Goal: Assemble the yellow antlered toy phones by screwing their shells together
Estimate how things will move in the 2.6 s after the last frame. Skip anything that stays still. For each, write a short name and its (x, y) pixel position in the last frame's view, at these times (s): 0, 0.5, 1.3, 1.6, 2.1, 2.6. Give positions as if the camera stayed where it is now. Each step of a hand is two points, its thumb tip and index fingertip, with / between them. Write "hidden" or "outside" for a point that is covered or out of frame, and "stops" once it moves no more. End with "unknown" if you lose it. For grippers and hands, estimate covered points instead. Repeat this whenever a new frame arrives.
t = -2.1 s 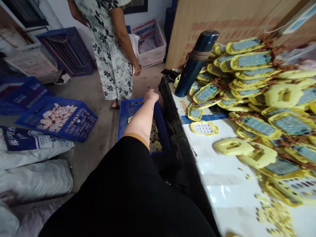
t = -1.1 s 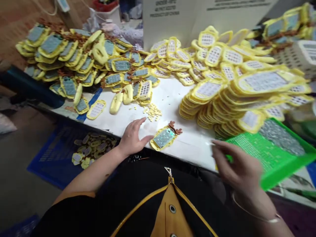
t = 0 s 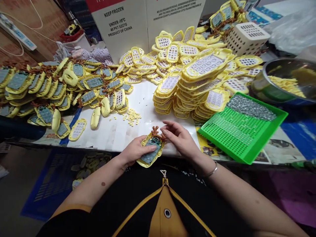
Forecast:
yellow antlered toy phone shell: (151, 151) (149, 154) (150, 148) (151, 147) (149, 149) (142, 140)
left hand: (160, 147)/(158, 142) (155, 156)/(155, 148) (155, 148)/(152, 138) (157, 146)/(153, 137) (155, 146)/(153, 139) (146, 134)/(145, 130)
right hand: (161, 132)/(161, 125) (151, 141)/(156, 138) (152, 140)/(153, 134) (152, 137)/(153, 134) (157, 134)/(154, 132) (154, 138)/(152, 140)

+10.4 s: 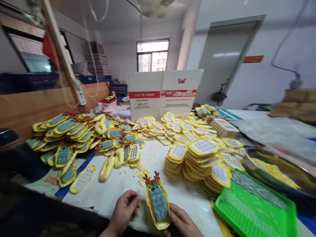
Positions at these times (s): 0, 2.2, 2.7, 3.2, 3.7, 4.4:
yellow antlered toy phone shell: (158, 203) hidden hidden (172, 190) (167, 189) (153, 189)
right hand: (167, 210)/(158, 215) (173, 210)/(170, 209) (169, 207)/(167, 208) (174, 220)/(165, 212) (175, 201)/(166, 201) (209, 169)/(204, 164)

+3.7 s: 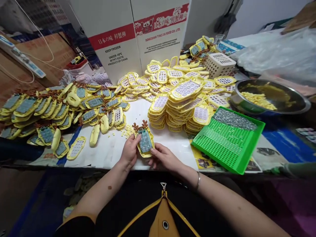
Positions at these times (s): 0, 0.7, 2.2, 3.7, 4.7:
yellow antlered toy phone shell: (145, 142) (134, 144) (129, 151) (136, 146) (128, 154)
yellow keypad shell: hidden hidden (154, 145) (152, 145) (148, 147)
left hand: (142, 134)/(142, 133) (125, 133)/(140, 132) (119, 137)/(138, 138) (127, 133)/(141, 132) (115, 138)/(135, 138)
right hand: (149, 149)/(146, 149) (180, 114)/(176, 110) (159, 157)/(147, 153) (158, 143)/(158, 139) (151, 148)/(145, 139)

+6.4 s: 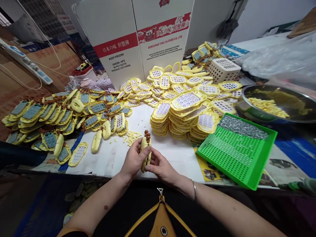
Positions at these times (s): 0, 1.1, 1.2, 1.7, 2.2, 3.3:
yellow antlered toy phone shell: (144, 153) (147, 172) (149, 178) (144, 170) (145, 162) (144, 155)
yellow keypad shell: (149, 154) (141, 175) (143, 183) (143, 177) (144, 169) (143, 162)
left hand: (151, 145)/(147, 140) (141, 159)/(151, 148) (136, 161)/(150, 153) (144, 161)/(145, 152) (146, 156)/(144, 152) (130, 150)/(128, 143)
right hand: (145, 169)/(144, 147) (152, 183)/(143, 170) (156, 186)/(145, 176) (147, 165)/(147, 167) (147, 167)/(149, 164) (152, 168)/(151, 164)

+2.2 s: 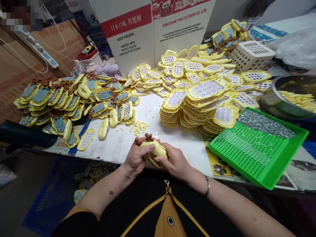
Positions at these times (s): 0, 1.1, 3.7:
yellow antlered toy phone shell: (154, 151) (154, 145) (166, 154)
left hand: (156, 146)/(153, 141) (139, 138)/(137, 131) (160, 157)/(164, 147)

